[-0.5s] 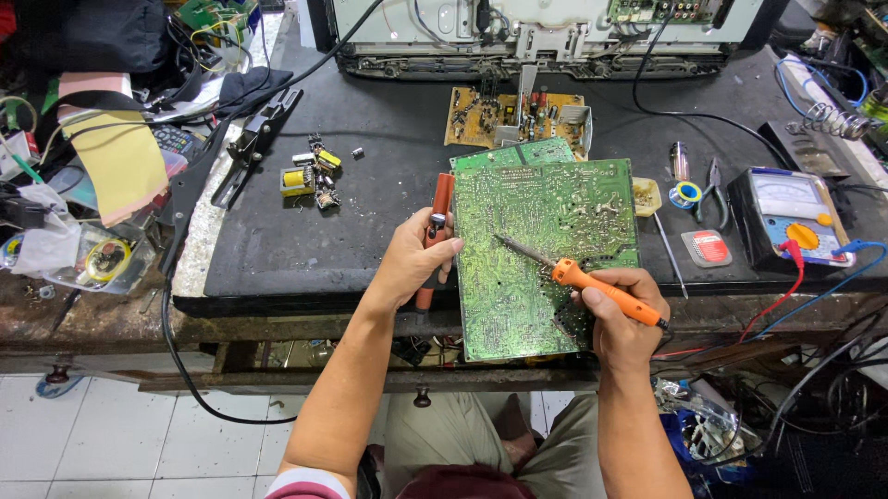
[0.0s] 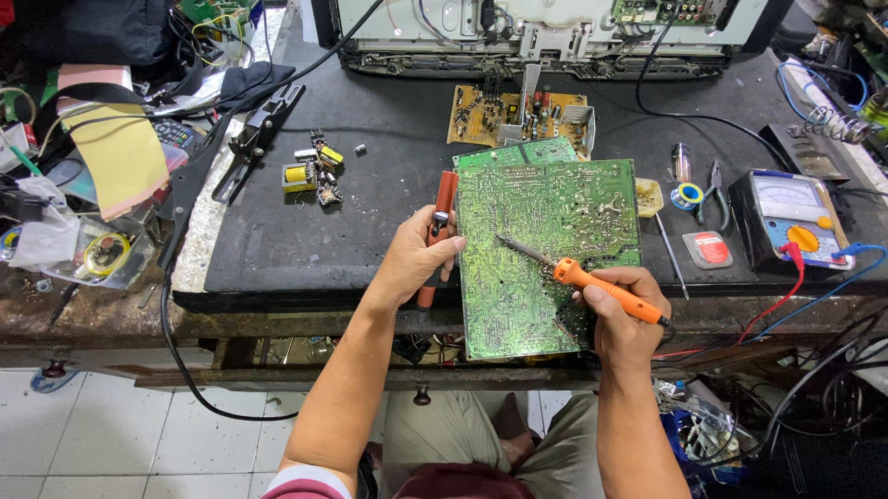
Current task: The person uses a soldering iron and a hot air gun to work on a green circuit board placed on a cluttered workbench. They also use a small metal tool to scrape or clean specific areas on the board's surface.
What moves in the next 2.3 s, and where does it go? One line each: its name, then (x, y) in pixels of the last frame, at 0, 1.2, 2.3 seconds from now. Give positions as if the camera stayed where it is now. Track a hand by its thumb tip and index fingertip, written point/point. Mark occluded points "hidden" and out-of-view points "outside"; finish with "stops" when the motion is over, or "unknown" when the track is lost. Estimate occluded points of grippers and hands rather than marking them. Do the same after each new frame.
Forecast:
orange-handled soldering iron: (572, 273) (575, 264) (596, 258)
red desoldering pump: (438, 230) (468, 169) (492, 190)
left hand: (466, 240)/(457, 224) (493, 184)/(492, 159) (541, 218)/(512, 191)
right hand: (592, 289)/(602, 274) (593, 275)/(600, 261) (621, 273)/(626, 260)

